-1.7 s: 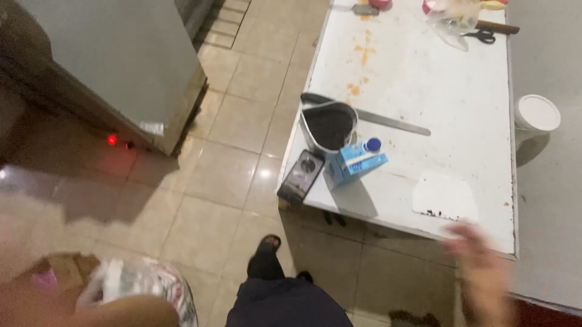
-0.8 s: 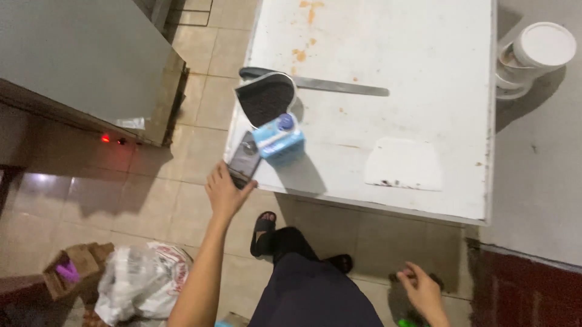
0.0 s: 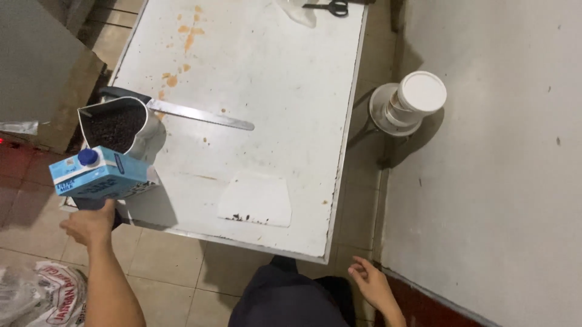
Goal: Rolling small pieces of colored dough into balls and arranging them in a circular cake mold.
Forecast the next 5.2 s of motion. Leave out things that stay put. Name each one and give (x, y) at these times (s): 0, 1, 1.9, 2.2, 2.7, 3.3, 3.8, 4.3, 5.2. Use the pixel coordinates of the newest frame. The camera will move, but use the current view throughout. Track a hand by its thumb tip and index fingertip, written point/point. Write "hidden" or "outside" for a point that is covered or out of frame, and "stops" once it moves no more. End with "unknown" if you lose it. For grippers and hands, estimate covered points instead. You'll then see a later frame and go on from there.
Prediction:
black smartphone: (96, 205) (243, 84) (212, 70) stops
pale yellow dough ball: hidden hidden hidden hidden hidden hidden outside outside (307, 114)
pale yellow dough ball: hidden hidden hidden hidden hidden hidden hidden outside (316, 51)
left hand: (110, 198)/(81, 219) (257, 81)/(238, 97) (262, 56)/(251, 49) outside outside outside outside outside (311, 103)/(304, 110)
right hand: (350, 268)/(354, 258) (401, 144)/(395, 141) outside outside outside outside outside outside (317, 64)/(307, 54)

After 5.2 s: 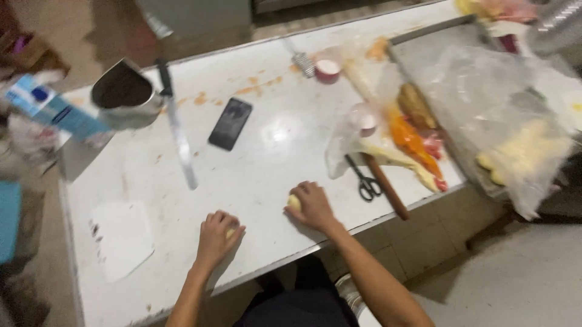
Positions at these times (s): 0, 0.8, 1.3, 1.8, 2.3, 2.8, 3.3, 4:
pale yellow dough ball: (230, 233) (234, 231) (233, 233) (232, 235) (231, 239) (241, 237) (296, 202) (494, 115)
left hand: (243, 230)/(236, 227) (237, 222)/(233, 225) (222, 218)/(212, 213) (231, 227)/(224, 224) (237, 235)/(240, 227) (252, 245)/(256, 225) (306, 209)/(305, 193) (501, 117)/(492, 111)
right hand: (285, 210)/(291, 195) (274, 209)/(278, 203) (295, 203)/(301, 196) (279, 206)/(287, 198) (237, 245)/(231, 230) (252, 240)/(248, 236) (306, 209)/(306, 195) (504, 119)/(505, 109)

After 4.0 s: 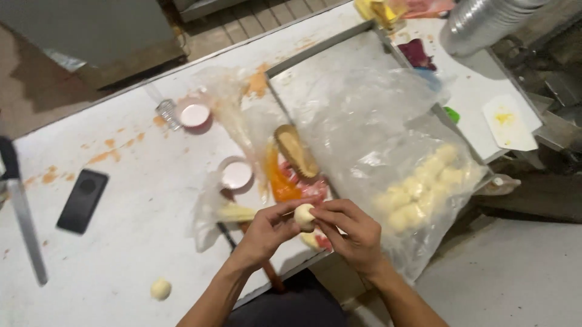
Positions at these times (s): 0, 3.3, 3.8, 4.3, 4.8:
pale yellow dough ball: (305, 215) hidden (222, 239) (169, 274) outside
metal ring cake mold: (514, 5) outside (408, 46) (288, 113) (7, 321)
right hand: (318, 219)/(313, 210) (539, 23)/(547, 15) unknown

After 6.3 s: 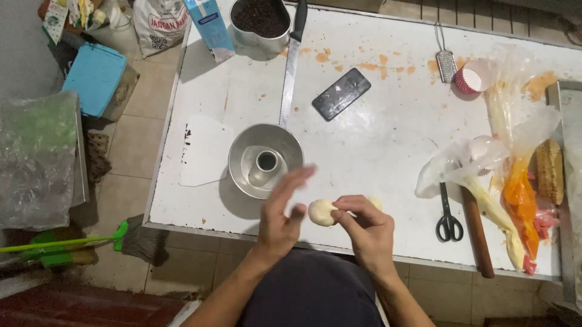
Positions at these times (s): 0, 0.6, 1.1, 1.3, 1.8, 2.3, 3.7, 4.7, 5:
pale yellow dough ball: (322, 213) (319, 218) (319, 206) (319, 202) (327, 213) (338, 219) (283, 149) stops
pale yellow dough ball: (375, 204) (375, 204) (375, 204) (375, 204) (375, 204) (375, 204) (380, 209) (321, 217) (334, 228)
left hand: (304, 208)/(316, 177) (331, 234)/(326, 207) (305, 195)/(306, 204) (334, 222)/(318, 184) (335, 227)/(330, 196) (339, 243)/(331, 200) (392, 217)/(386, 204) (324, 214)/(331, 208) (343, 227)/(345, 219)
right hand: (333, 213)/(333, 208) (332, 218)/(328, 212) (326, 217)/(320, 204) (329, 215)/(327, 198) (339, 216)/(337, 209) (341, 222)/(335, 215) (397, 218)/(399, 208) (328, 224)/(331, 210) (344, 233)/(346, 226)

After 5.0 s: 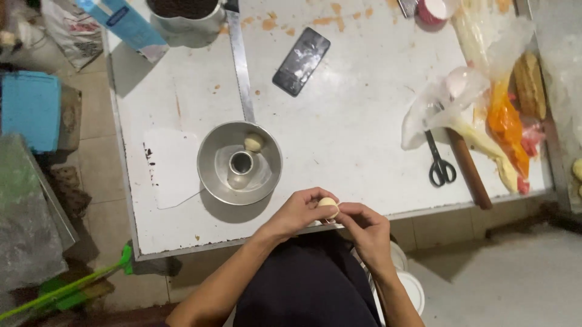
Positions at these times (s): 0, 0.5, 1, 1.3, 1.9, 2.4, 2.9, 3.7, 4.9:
pale yellow dough ball: (327, 208) (376, 93) hidden hidden hidden hidden hidden hidden (349, 105)
clear plastic sheet: (27, 218) (27, 218) (27, 218) (27, 218) (27, 218) outside outside stops
green dough ball: hidden hidden hidden hidden hidden hidden hidden (23, 210) (317, 178)
green dough ball: hidden hidden hidden hidden hidden outside outside (13, 176) (369, 175)
left hand: (336, 208)/(336, 197) (305, 239)/(309, 210) (125, 283)/(133, 267) outside unknown
right hand: (338, 213)/(338, 205) (363, 99)/(365, 96) (144, 146)/(140, 138) (1, 232)/(11, 221) (9, 157)/(32, 156) outside (33, 150)/(19, 148) (8, 162)/(1, 171) (356, 173)/(377, 163)

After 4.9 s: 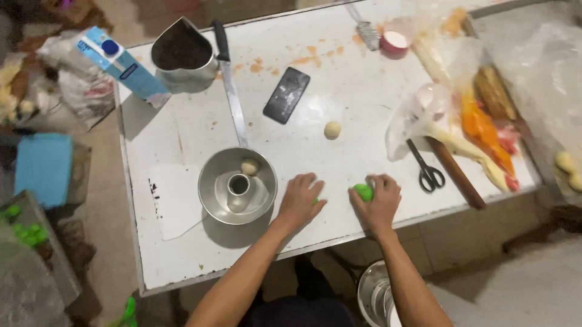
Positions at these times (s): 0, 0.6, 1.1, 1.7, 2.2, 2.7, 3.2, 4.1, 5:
green dough ball: (315, 200) (305, 219) (307, 215) (309, 210) (301, 223) (297, 229) (300, 235) (234, 169) (235, 168)
green dough ball: (363, 192) (368, 208) (348, 193) (353, 204) (356, 206) (356, 206) (356, 206) (356, 206) hidden
left hand: (323, 201)/(322, 184) (310, 217)/(307, 210) (329, 192)/(321, 191) (318, 216)/(314, 202) (315, 238)/(305, 213) (307, 243)/(302, 218) (309, 251)/(307, 225) (245, 164)/(228, 163) (204, 258)/(197, 248)
right hand: (350, 191)/(369, 180) (358, 210)/(362, 200) (338, 191)/(342, 188) (340, 211)/(342, 193) (309, 232)/(305, 225) (307, 239)/(300, 230) (313, 236)/(304, 235) (360, 213)/(366, 194) (263, 175)/(258, 173)

